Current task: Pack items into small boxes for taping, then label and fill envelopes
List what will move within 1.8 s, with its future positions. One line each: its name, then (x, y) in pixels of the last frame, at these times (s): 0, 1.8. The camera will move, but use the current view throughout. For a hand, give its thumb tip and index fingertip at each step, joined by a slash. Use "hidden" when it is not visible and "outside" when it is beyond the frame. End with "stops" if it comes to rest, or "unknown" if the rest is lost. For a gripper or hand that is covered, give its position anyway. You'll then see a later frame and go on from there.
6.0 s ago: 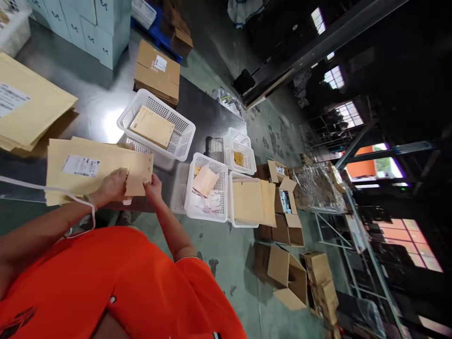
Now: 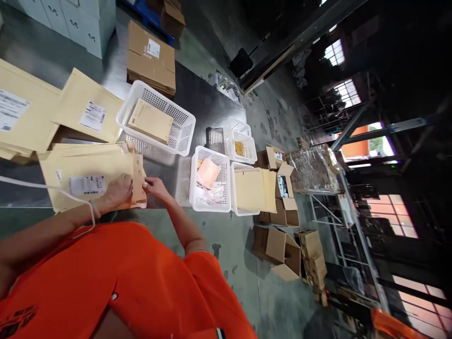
left hand: (131, 184)/(132, 185) (119, 184)/(121, 164)
right hand: (137, 186)/(137, 189) (191, 164)/(185, 164)

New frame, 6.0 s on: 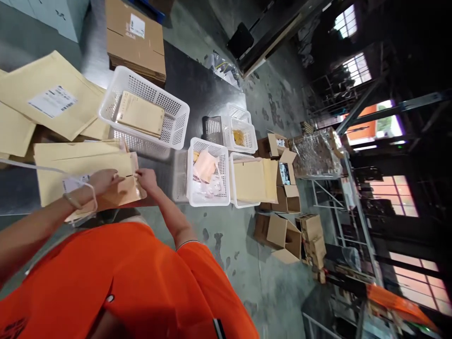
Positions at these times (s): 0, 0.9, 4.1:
large yellow padded envelope: (92, 184) (85, 173) (31, 83)
left hand: (120, 178)/(116, 180) (107, 183)/(116, 169) (120, 173)/(116, 176)
right hand: (136, 174)/(134, 175) (185, 159)/(182, 158) (158, 173)/(161, 172)

